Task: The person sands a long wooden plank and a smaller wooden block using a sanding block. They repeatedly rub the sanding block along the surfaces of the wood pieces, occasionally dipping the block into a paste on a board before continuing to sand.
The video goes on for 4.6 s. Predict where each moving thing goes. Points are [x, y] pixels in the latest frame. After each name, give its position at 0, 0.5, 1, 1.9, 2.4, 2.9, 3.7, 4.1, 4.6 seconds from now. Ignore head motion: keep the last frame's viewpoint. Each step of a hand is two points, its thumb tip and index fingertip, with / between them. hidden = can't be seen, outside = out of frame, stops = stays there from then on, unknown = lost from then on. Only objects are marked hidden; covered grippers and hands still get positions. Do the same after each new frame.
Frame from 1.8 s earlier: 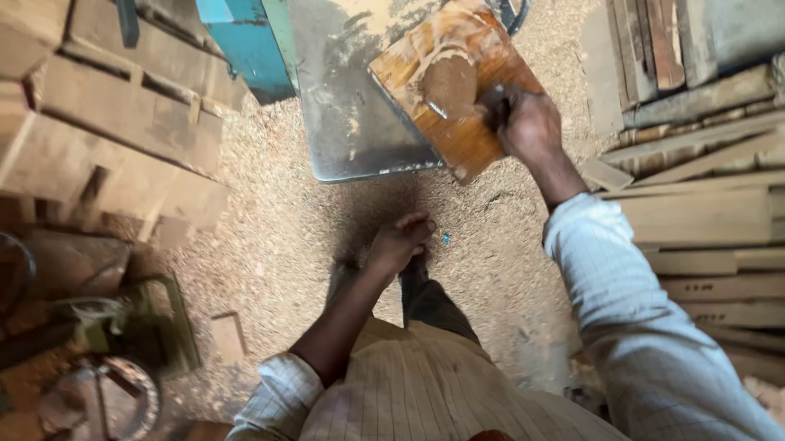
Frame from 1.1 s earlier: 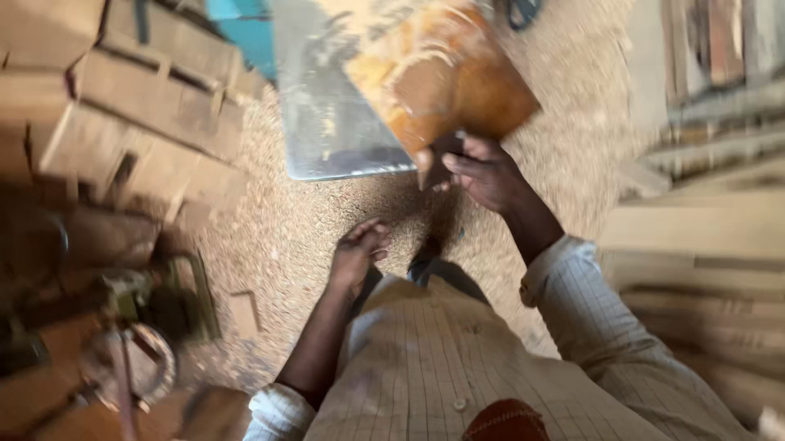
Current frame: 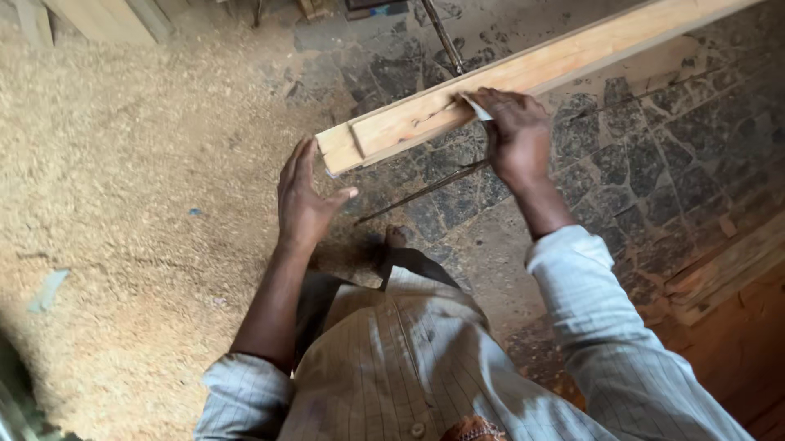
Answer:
small flat metal putty scraper: [476, 108] [462, 116] [430, 130] [507, 109] [573, 54] [520, 102] [509, 81] [391, 164] [461, 119]
left hand: [356, 193]/[311, 137] [355, 170]/[327, 128] [354, 175]/[326, 130] [343, 167]/[327, 127] [354, 175]/[329, 130] stops
right hand: [486, 111]/[474, 98] [484, 105]/[459, 103] [461, 127]/[431, 113] [534, 106]/[507, 90] [587, 63]/[577, 46] [534, 81]/[514, 84] [529, 82]/[523, 71] [411, 156]/[399, 149] [482, 119]/[455, 107]

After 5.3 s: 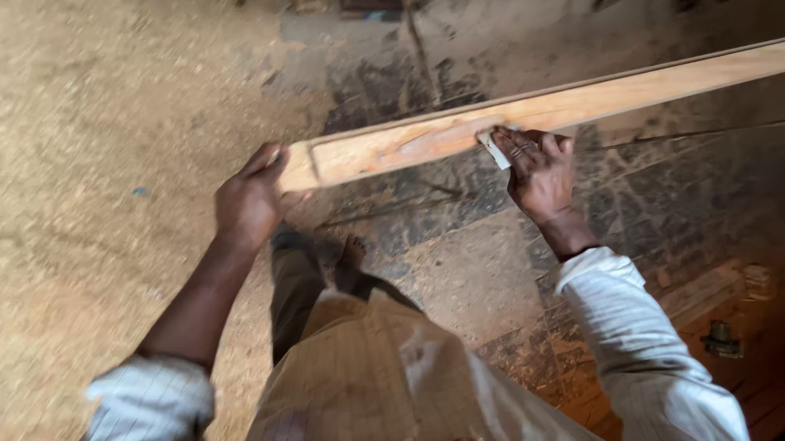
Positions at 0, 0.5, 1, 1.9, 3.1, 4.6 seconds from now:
small flat metal putty scraper: [495, 146] [548, 134] [589, 129] [573, 125] [604, 130] [617, 151]
left hand: [301, 202]/[283, 150] [300, 198]/[280, 151] [300, 197]/[283, 152] [295, 197]/[282, 156] [300, 197]/[280, 157] [225, 185]/[193, 145]
right hand: [515, 149]/[493, 133] [561, 149]/[548, 121] [599, 142]/[587, 116] [578, 122]/[560, 121] [617, 137]/[602, 117] [630, 148]/[650, 146]

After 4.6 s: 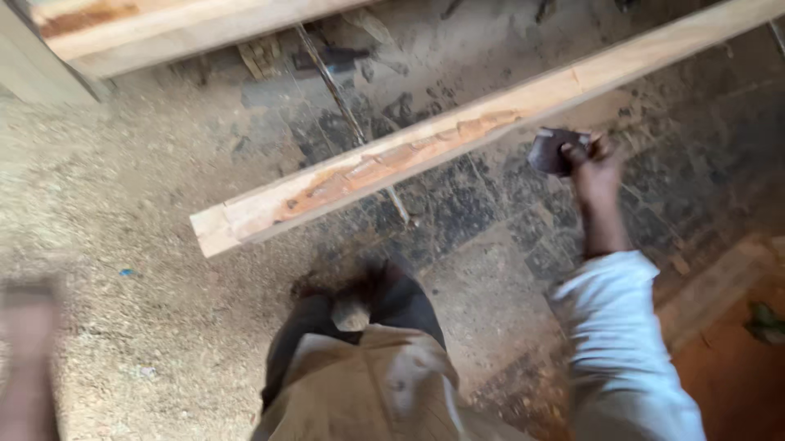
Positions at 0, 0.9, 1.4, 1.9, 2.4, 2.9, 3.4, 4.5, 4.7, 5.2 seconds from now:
small flat metal putty scraper: [556, 151] [565, 123] [515, 113] [385, 162] [446, 136] [269, 225] [461, 155] [276, 232] [328, 226] [271, 261]
left hand: [141, 259]/[107, 228] [217, 244]/[202, 245] [219, 244]/[209, 242] [218, 246]/[209, 245] [220, 246]/[214, 236] [226, 242]/[224, 232] [225, 244]/[222, 235] [225, 246]/[218, 233] [224, 244]/[215, 233] [224, 243]/[221, 232]
right hand: [567, 146]/[585, 140] [574, 113]/[577, 98] [528, 113]/[521, 105] [396, 172]/[397, 152] [464, 140]/[454, 138] [291, 237]/[283, 219] [466, 157]/[466, 148] [291, 226]/[293, 220] [328, 229]/[330, 220] [286, 257]/[263, 245]

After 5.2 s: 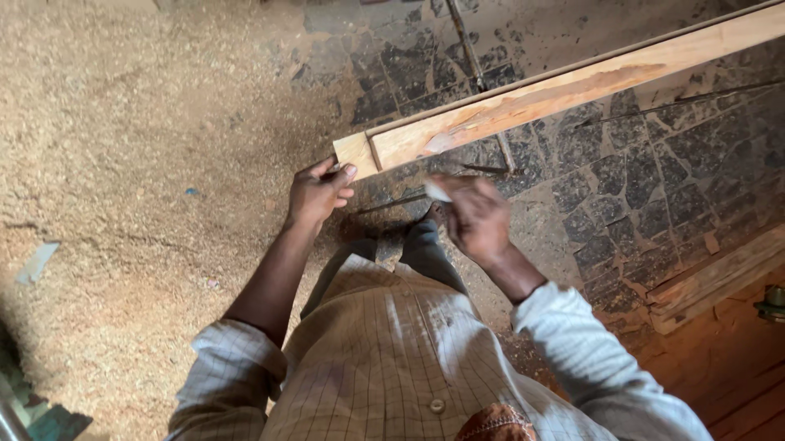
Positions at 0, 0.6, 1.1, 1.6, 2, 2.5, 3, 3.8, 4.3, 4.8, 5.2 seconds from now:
small flat metal putty scraper: [438, 191] [468, 178] [443, 188] [423, 186] [432, 166] [421, 162] [426, 174] [408, 165] [395, 209] [448, 162] [541, 173]
left hand: [355, 171]/[342, 159] [354, 170]/[342, 161] [354, 171]/[341, 161] [354, 170]/[331, 141] [357, 171]/[338, 142] [358, 176]/[354, 157] stops
right hand: [449, 189]/[436, 175] [473, 179]/[476, 166] [445, 191]/[446, 178] [434, 190]/[426, 187] [452, 170]/[443, 163] [404, 177]/[419, 169] [416, 190]/[426, 176] [390, 177]/[425, 162] [412, 214]/[422, 208] [458, 169]/[465, 154] [552, 172]/[555, 171]

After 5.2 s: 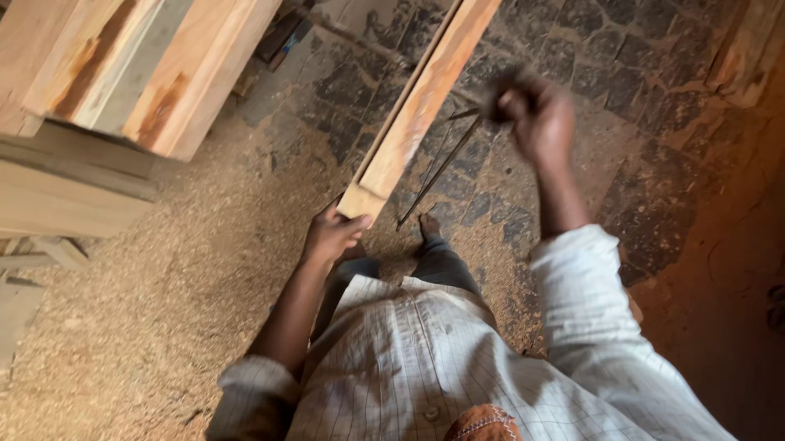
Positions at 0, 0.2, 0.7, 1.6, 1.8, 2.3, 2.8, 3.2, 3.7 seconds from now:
small flat metal putty scraper: [504, 100] [508, 153] [589, 56] outside outside outside [451, 251] outside outside
left hand: [368, 216]/[358, 206] [352, 208]/[350, 205] [330, 193]/[341, 201] [322, 203]/[341, 207] [361, 262]/[361, 264] [562, 289]/[560, 286] [507, 367]/[503, 364] [462, 420]/[458, 411] outside
right hand: [512, 93]/[513, 89] [519, 147]/[516, 148] [597, 52]/[591, 49] outside outside outside [450, 246]/[444, 240] outside outside

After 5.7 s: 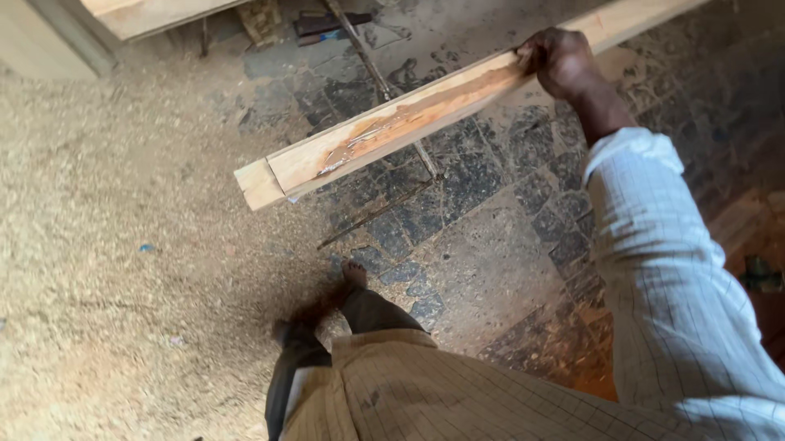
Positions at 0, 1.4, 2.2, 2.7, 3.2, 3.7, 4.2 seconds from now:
left hand: [224, 417]/[209, 409] [244, 434]/[223, 426] [248, 429]/[225, 416] outside outside outside outside
right hand: [531, 48]/[524, 50] [334, 194]/[338, 129] [311, 220]/[318, 146] [427, 123]/[457, 84] [317, 203]/[359, 152] [213, 286]/[254, 252] outside

